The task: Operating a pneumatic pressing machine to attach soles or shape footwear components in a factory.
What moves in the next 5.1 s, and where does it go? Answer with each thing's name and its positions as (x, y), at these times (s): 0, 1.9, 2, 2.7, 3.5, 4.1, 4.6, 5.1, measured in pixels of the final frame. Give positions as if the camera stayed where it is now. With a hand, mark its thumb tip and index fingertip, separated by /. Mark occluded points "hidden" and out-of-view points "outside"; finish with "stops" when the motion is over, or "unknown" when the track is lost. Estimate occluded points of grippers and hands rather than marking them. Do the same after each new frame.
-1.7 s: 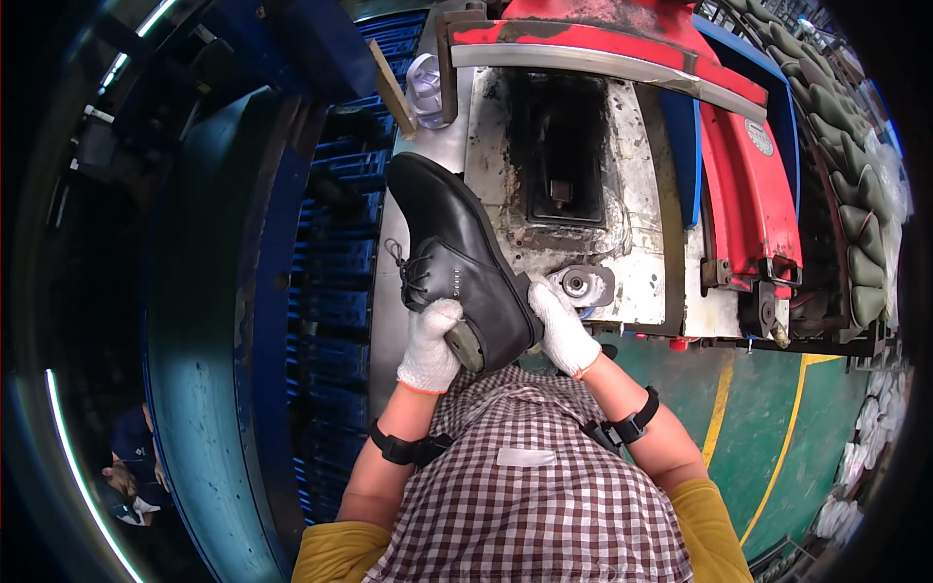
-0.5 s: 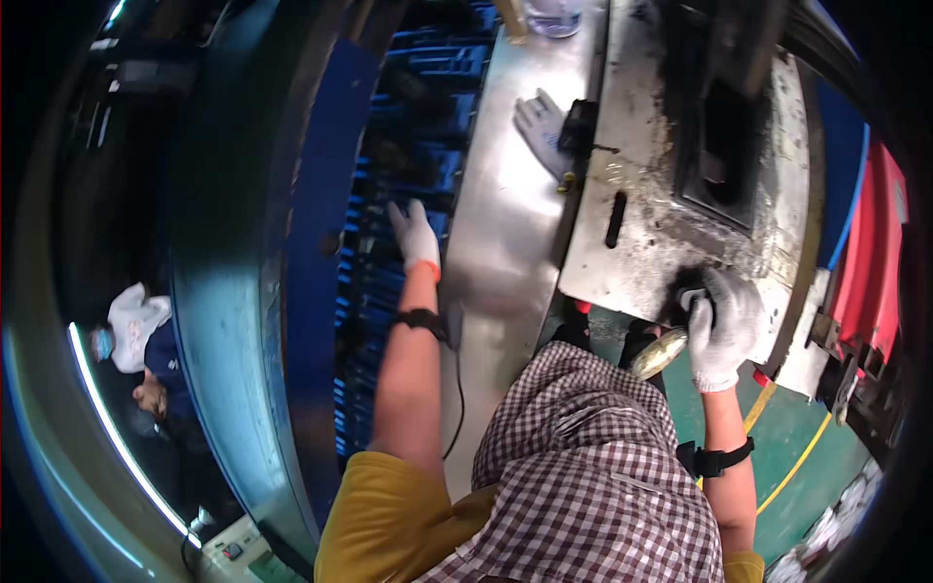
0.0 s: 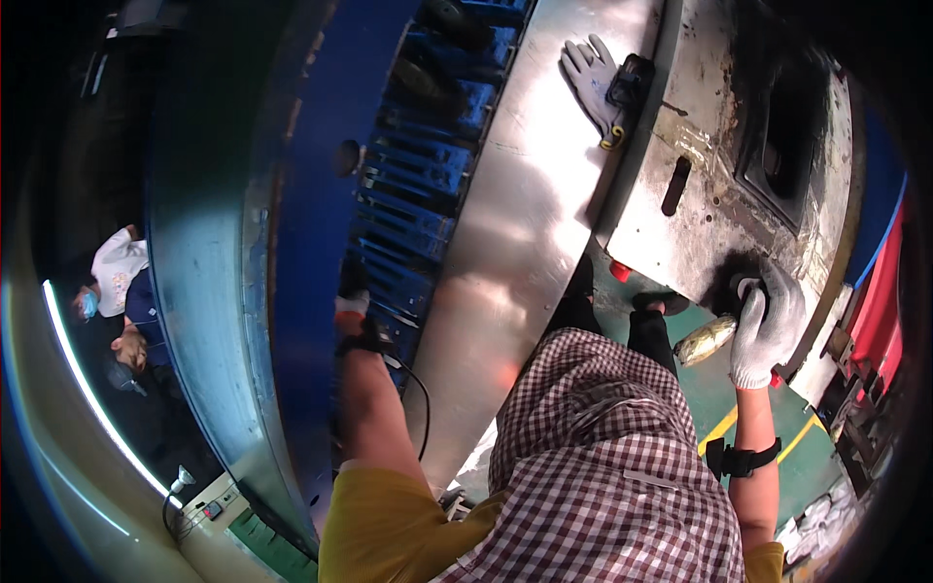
black leather shoe on a last: hidden (756, 209) (766, 210) (779, 112) hidden hidden hidden hidden
rotary latch with brass lever: (717, 329) (717, 329) (717, 329) (717, 329) (717, 329) (715, 335) (747, 342) (745, 336)
rotary latch with brass lever: (845, 433) (845, 433) (845, 433) (845, 433) (845, 433) (845, 433) (845, 433) (829, 414)
left hand: (321, 282)/(339, 273) (691, 259)/(698, 209) (701, 246)/(701, 192) unknown
right hand: (758, 285)/(767, 260) (784, 292)/(790, 195) (796, 271)/(794, 185) (752, 123)/(782, 96) (794, 270)/(803, 254) (679, 338)/(648, 298) (767, 373)/(756, 343) (824, 417)/(815, 420)

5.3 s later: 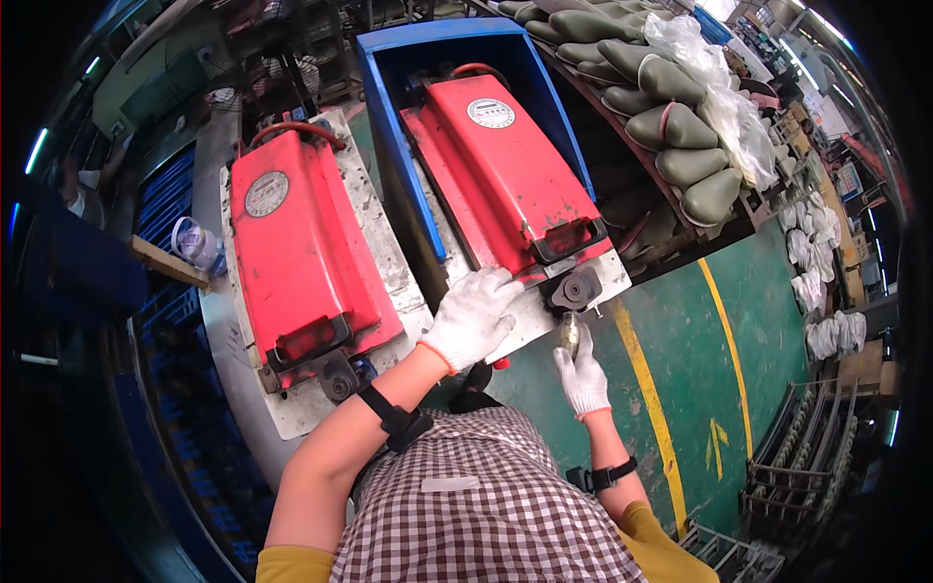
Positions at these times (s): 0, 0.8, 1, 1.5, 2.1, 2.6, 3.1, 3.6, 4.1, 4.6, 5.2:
black leather shoe on a last: hidden (513, 196) (508, 224) (338, 308) (274, 386) (253, 420) (260, 448) (216, 433) (219, 417) (219, 417) hidden
red press lid with handle: (503, 168) (580, 36) (535, 38) stops
left hand: (508, 321)/(518, 285) (540, 82)/(535, 34) (404, 151)/(386, 121) (242, 334)/(284, 281) (275, 427)/(255, 392) (252, 456)/(238, 430) (249, 473)/(257, 450) (198, 422)/(200, 424) (251, 456)/(232, 464) (254, 541)/(262, 542) (277, 557)/(285, 557)
right hand: (563, 347)/(582, 327) (521, 195)/(532, 181) (554, 220)/(538, 216) (393, 308)/(335, 350) (301, 388)/(277, 429) (270, 414)/(254, 460) (275, 461)/(270, 430) (385, 385)/(367, 362) (391, 375)/(376, 351) (386, 372)/(382, 347) (391, 367)/(386, 342)

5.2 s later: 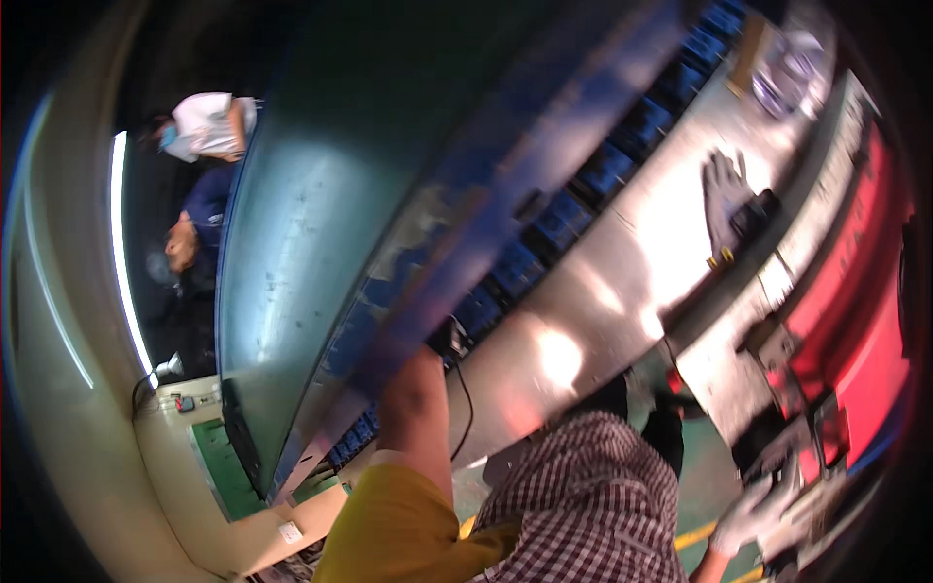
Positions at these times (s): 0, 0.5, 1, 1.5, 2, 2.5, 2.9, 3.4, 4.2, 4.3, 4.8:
black leather shoe on a last: hidden hidden (592, 339) (823, 508) hidden hidden hidden (851, 492) hidden hidden hidden
red press lid with handle: (853, 306) (853, 306) (853, 306) (853, 306) (853, 306) (853, 306) (853, 306) (853, 306) (853, 306) (853, 306) (875, 299)
rotary latch with brass lever: outside outside outside outside outside outside outside outside (778, 575) (778, 571) outside
left hand: (420, 285)/(422, 285) (446, 298)/(440, 297) (561, 404)/(567, 393) (810, 542)/(856, 447) unknown
right hand: (775, 474)/(797, 455) (774, 470)/(789, 456) (765, 474)/(788, 454) (760, 572)/(813, 520) unknown

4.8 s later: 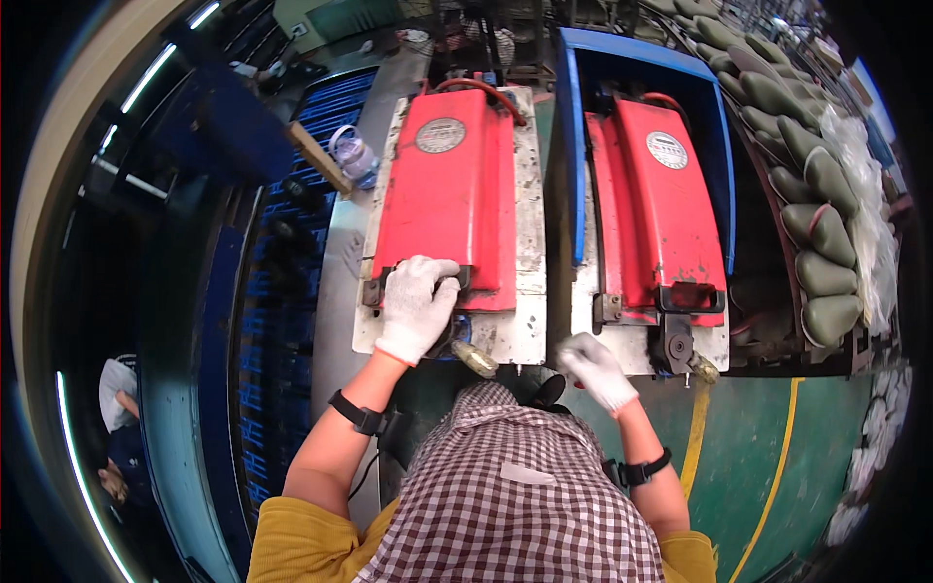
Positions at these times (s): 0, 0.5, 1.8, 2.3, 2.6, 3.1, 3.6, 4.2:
black leather shoe on a last: hidden hidden hidden (440, 249) (448, 204) (453, 249) (367, 297) (341, 312)
red press lid with handle: (445, 197) (450, 199) (449, 190) (443, 175) (422, 101) (388, 111) stops
rotary latch with brass lever: (462, 350) (450, 341) (439, 343) (414, 369) stops
left hand: (452, 283)/(452, 273) (486, 299)/(458, 293) (488, 293)/(466, 287) (433, 153)/(427, 121) (387, 109)/(367, 51) (305, 274)/(305, 245) (346, 301)/(371, 286) (337, 339)/(349, 295)
right hand: (564, 356)/(562, 356) (455, 344)/(465, 349) (428, 337)/(409, 344) (461, 296)/(467, 305) (426, 235)/(460, 197) (505, 264)/(498, 252) (433, 329)/(428, 301) (417, 327)/(408, 327)

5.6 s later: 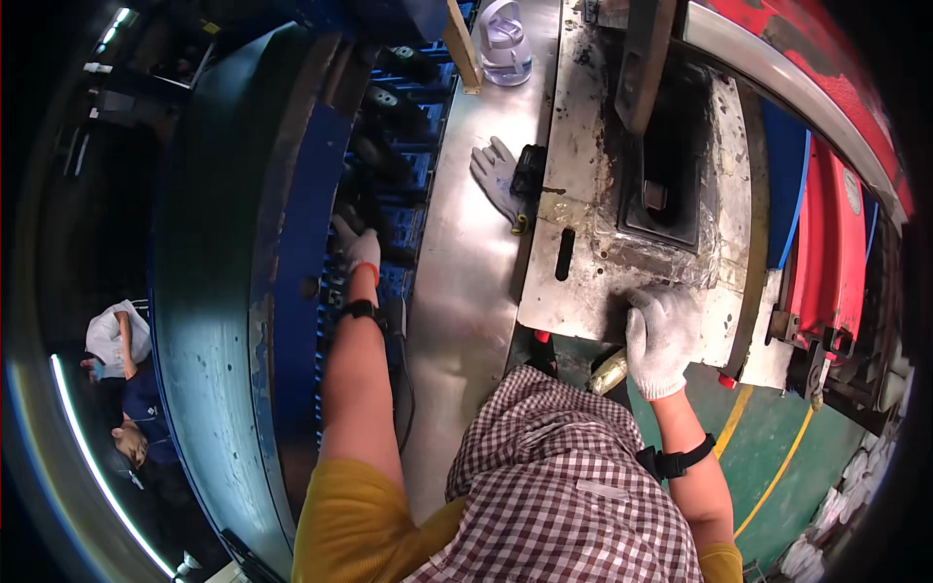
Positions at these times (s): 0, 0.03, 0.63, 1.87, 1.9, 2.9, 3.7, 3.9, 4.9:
left hand: (369, 231)/(335, 214) (373, 236)/(337, 219) (443, 346)/(407, 315) (446, 343)/(402, 311) (446, 344)/(402, 310) (421, 279)/(401, 264) (355, 335)/(332, 342) (317, 383)/(327, 387) (452, 353)/(490, 307)
right hand: (634, 313)/(636, 296) (634, 313)/(637, 296) (635, 307)/(638, 296) (633, 304)/(637, 293) (634, 304)/(638, 293) (634, 305)/(637, 296) (641, 307)/(637, 294) (643, 305)/(640, 294) (539, 357)/(540, 283)

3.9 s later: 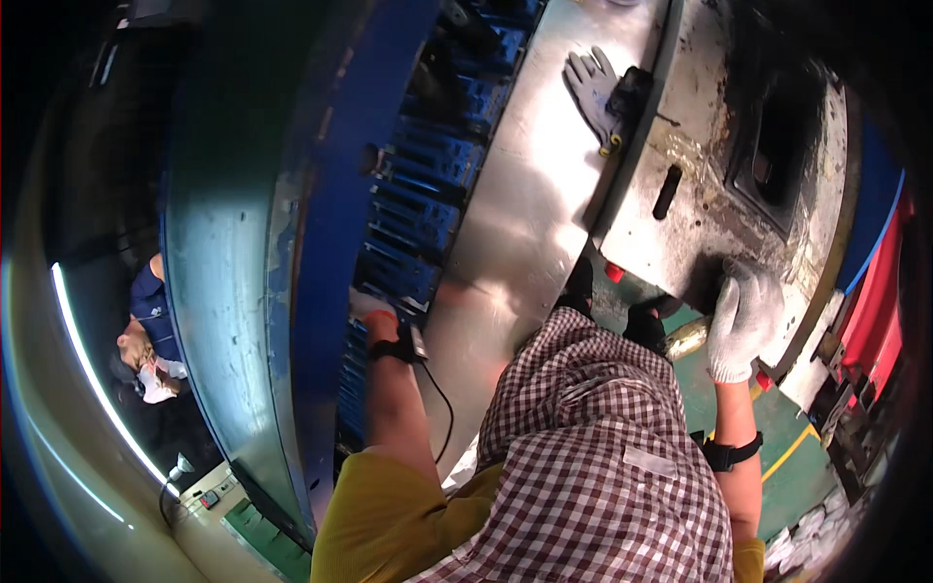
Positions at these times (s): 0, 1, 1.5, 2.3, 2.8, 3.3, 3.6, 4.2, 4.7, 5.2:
black leather shoe on a last: hidden (579, 228) (796, 125) (786, 121) hidden hidden hidden hidden hidden hidden
red press lid with handle: hidden hidden hidden hidden (868, 161) (801, 130) (793, 124) (822, 131) stops
rotary latch with brass lever: (695, 328) (695, 328) (695, 328) (695, 328) (695, 328) (695, 328) (746, 355) hidden hidden hidden
left hand: (343, 280)/(352, 285) (529, 277)/(573, 231) (747, 136)/(656, 2) unknown
right hand: (734, 279)/(732, 266) (632, 308)/(645, 220) (764, 141)/(790, 118) (745, 145)/(771, 113) (755, 188)/(774, 168) (685, 346)/(673, 318) (704, 321)/(677, 310) (838, 412)/(843, 408) (799, 433)/(799, 431) (851, 301)/(877, 301)

